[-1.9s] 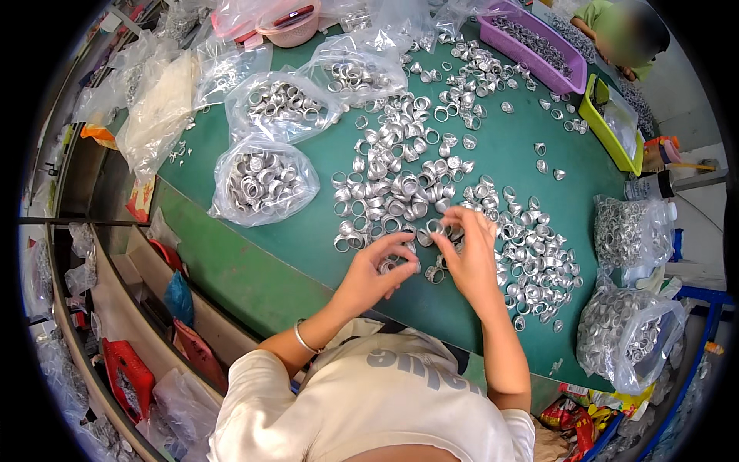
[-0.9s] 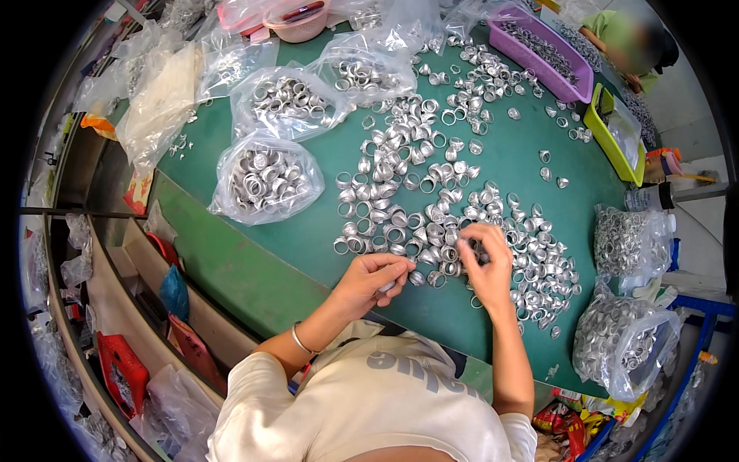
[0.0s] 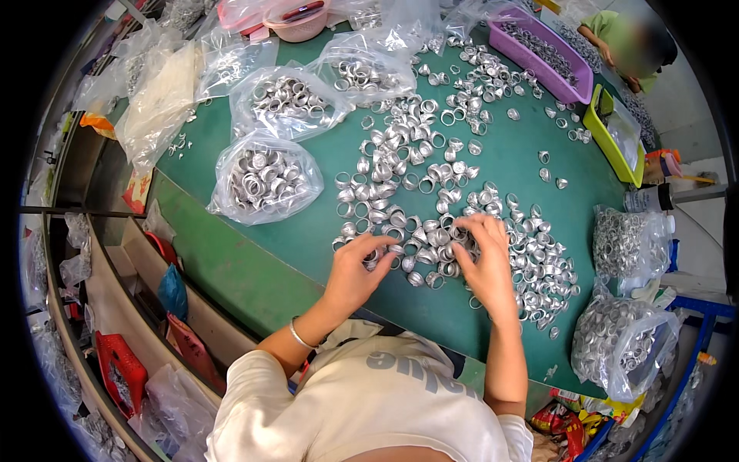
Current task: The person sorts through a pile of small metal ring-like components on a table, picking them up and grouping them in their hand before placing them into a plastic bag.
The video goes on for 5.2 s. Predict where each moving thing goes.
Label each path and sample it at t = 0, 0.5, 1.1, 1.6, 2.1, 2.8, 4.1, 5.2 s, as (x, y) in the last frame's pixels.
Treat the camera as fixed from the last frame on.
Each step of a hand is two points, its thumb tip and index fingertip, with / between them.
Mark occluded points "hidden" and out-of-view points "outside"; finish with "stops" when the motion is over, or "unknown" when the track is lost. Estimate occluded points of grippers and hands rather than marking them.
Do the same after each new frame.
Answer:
bunch of silver rings: (372, 259) (374, 255) (378, 250) (390, 254) (426, 242) (430, 258) (431, 265) (493, 282)
bunch of silver rings: hidden hidden (439, 178) (468, 197) (473, 225) (477, 243) (474, 248) (626, 335)
left hand: (393, 257)/(397, 242) (367, 234)/(374, 237) (391, 224)/(401, 223) (403, 229)/(412, 226) (447, 249)/(449, 226) (449, 260)/(451, 234) (448, 265)/(453, 245) (516, 271)/(527, 264)
right hand: (455, 244)/(460, 219) (422, 239)/(421, 221) (446, 186)/(441, 171) (471, 203)/(471, 186) (480, 238)/(476, 220) (480, 253)/(484, 233) (498, 243)/(474, 225) (636, 332)/(633, 320)

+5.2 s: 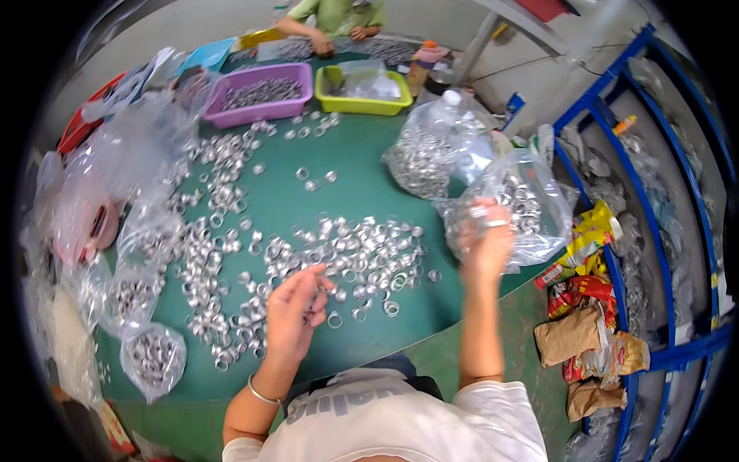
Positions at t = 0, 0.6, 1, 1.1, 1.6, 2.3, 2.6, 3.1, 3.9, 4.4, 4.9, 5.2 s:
bunch of silver rings: (312, 305) (298, 322) hidden hidden hidden hidden hidden hidden hidden hidden hidden hidden
bunch of silver rings: hidden hidden hidden hidden hidden hidden hidden hidden (297, 326) (287, 341) (297, 328) (295, 311)
left hand: (318, 282)/(328, 268) (279, 295)/(304, 285) (185, 333)/(187, 330) (157, 336)/(152, 337) (163, 349)/(157, 337) (254, 326)/(254, 313) (248, 319)/(250, 306) (253, 329)/(253, 309) (309, 341)/(296, 312) (292, 343)/(295, 330) (301, 324)/(304, 318) (285, 313)/(284, 306)
right hand: (490, 206)/(478, 202) (534, 211)/(539, 189) (442, 258)/(432, 250) (415, 268)/(404, 263) (320, 317)/(309, 299) (324, 287)/(317, 275) (290, 291)/(283, 283) (301, 304)/(304, 300) (310, 325)/(302, 320) (332, 319)/(327, 307) (317, 329)/(314, 323) (319, 289)/(317, 281)

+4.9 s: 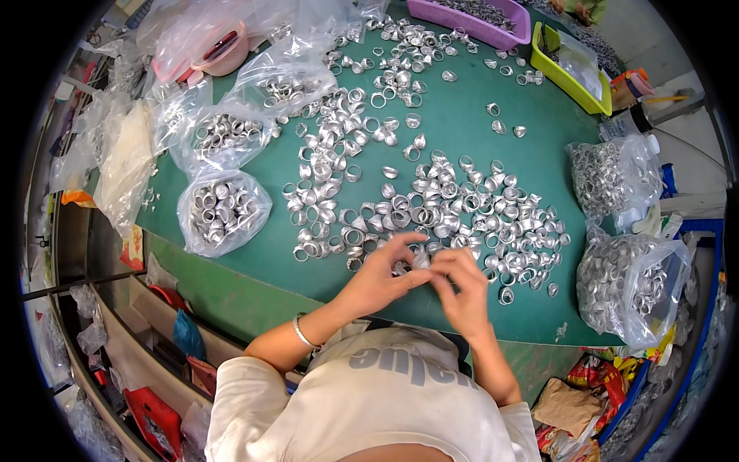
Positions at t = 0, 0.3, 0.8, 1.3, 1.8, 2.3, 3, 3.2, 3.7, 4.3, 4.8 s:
bunch of silver rings: (412, 262) (418, 243) (427, 213) (391, 214) (418, 221) (423, 238) (339, 264) (340, 269) (364, 253) (394, 233) (405, 257)
bunch of silver rings: hidden hidden (481, 251) (477, 237) (486, 237) (484, 244) (371, 220) (264, 133) hidden hidden hidden
bunch of silver rings: hidden hidden hidden hidden hidden hidden hidden hidden hidden (453, 234) (444, 257)
left hand: (421, 261)/(424, 256) (406, 238)/(410, 231) (435, 220)/(432, 203) (399, 200)/(411, 194) (441, 228)/(445, 222) (440, 239)/(444, 228) (359, 255)/(368, 253) (337, 241)/(352, 239) (395, 232)/(391, 214) (418, 247)/(418, 220) (431, 273)/(432, 239)
right hand: (431, 273)/(433, 267) (454, 234)/(457, 225) (477, 249)/(473, 245) (465, 234)/(476, 226) (486, 233)/(477, 225) (488, 237)/(478, 230) (364, 210)/(365, 223) (269, 131)/(274, 146) (445, 229)/(452, 224) (450, 239)/(439, 238) (441, 260)/(430, 249)

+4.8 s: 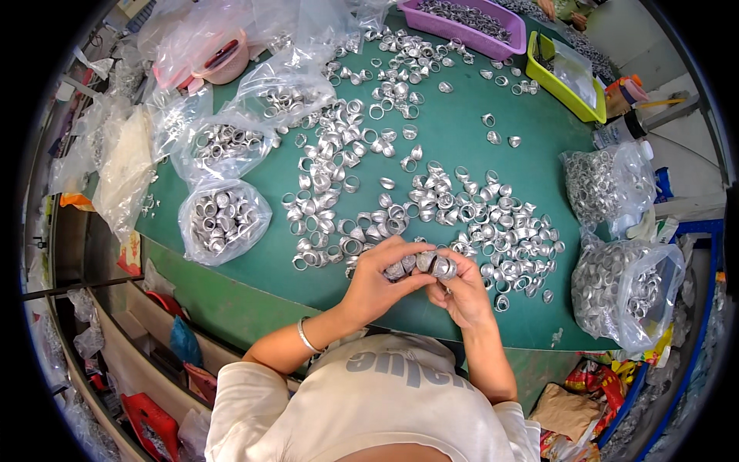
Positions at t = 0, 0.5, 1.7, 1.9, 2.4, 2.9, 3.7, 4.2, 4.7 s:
bunch of silver rings: (402, 267) (397, 266) (376, 248) (376, 248) (388, 254) (368, 247) (223, 156) hidden hidden
bunch of silver rings: (440, 266) (432, 269) (430, 243) (429, 239) (428, 255) (419, 233) (420, 200) hidden hidden
left hand: (427, 282)/(428, 249) (419, 282)/(426, 253) (395, 255)/(400, 232) (394, 255)/(398, 233) (406, 266)/(406, 240) (385, 256)/(380, 234) (241, 151)/(232, 145) (377, 194)/(382, 180) (385, 192)/(387, 197)
right hand: (436, 269)/(426, 258) (433, 271)/(423, 257) (430, 252)/(418, 239) (429, 249)/(417, 238) (420, 257)/(415, 243) (407, 225)/(403, 220) (420, 200)/(419, 205) (427, 222)/(421, 195) (438, 217)/(427, 199)

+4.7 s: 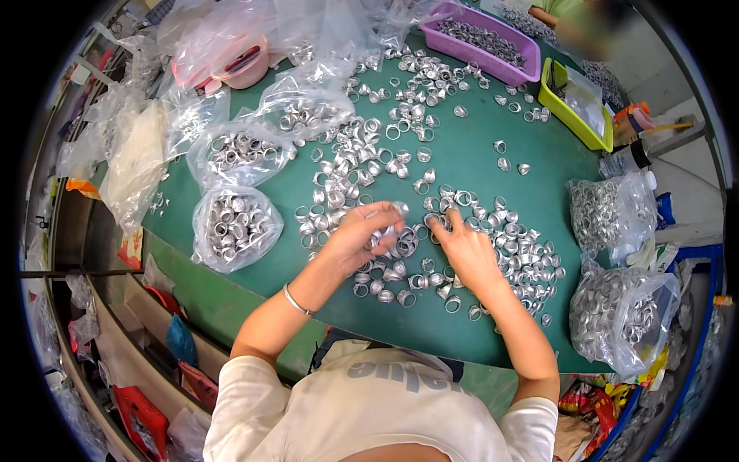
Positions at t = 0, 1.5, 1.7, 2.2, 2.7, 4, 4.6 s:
bunch of silver rings: (383, 232) (409, 277) (406, 277) (388, 269) (341, 274) (306, 281) (371, 289)
bunch of silver rings: hidden (447, 263) (444, 264) (431, 267) (409, 260) (301, 220) (414, 284)
left hand: (398, 213)/(400, 217) (423, 281)/(435, 244) (417, 280)/(427, 251) (399, 272)/(408, 261) (346, 277)/(352, 265) (314, 278)/(318, 269) (382, 286)/(389, 278)
right hand: (445, 239)/(436, 221) (463, 269)/(438, 245) (458, 264)/(433, 242) (442, 254)/(414, 245) (420, 246)/(393, 240) (287, 206)/(286, 219) (419, 264)/(398, 257)

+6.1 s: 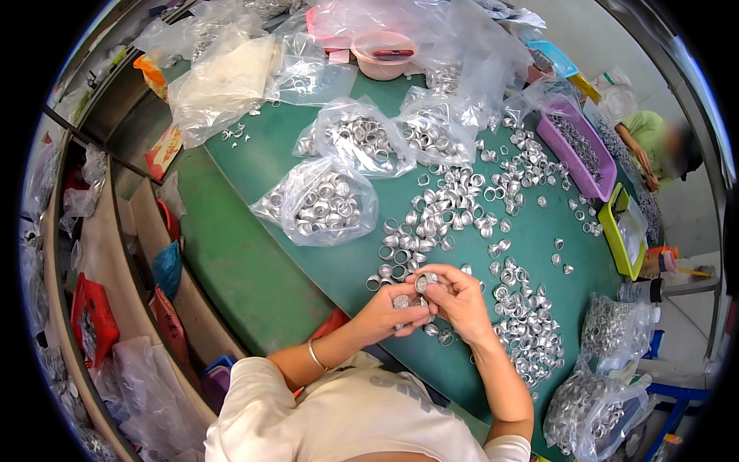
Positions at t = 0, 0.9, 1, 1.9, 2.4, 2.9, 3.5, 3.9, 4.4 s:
bunch of silver rings: (406, 303) (419, 322) (423, 327) (463, 348) (466, 326) (471, 260) (477, 263) (482, 265) (467, 298)
bunch of silver rings: (427, 283) (469, 317) (470, 319) hidden hidden hidden hidden hidden hidden
left hand: (423, 310)/(432, 309) (438, 314)/(448, 310) (438, 310)/(450, 310) (471, 323)/(482, 330) (480, 309)/(483, 311) (476, 267)/(486, 257) (478, 274)/(485, 261) (497, 254)/(503, 251) (482, 275)/(492, 283)
right hand: (425, 287)/(418, 271) (483, 306)/(465, 288) (485, 308)/(468, 290) (500, 354)/(508, 340) (511, 298)/(515, 300) (517, 284)/(523, 271) (531, 292)/(533, 266) (511, 274)/(510, 262) (530, 259)/(527, 263)

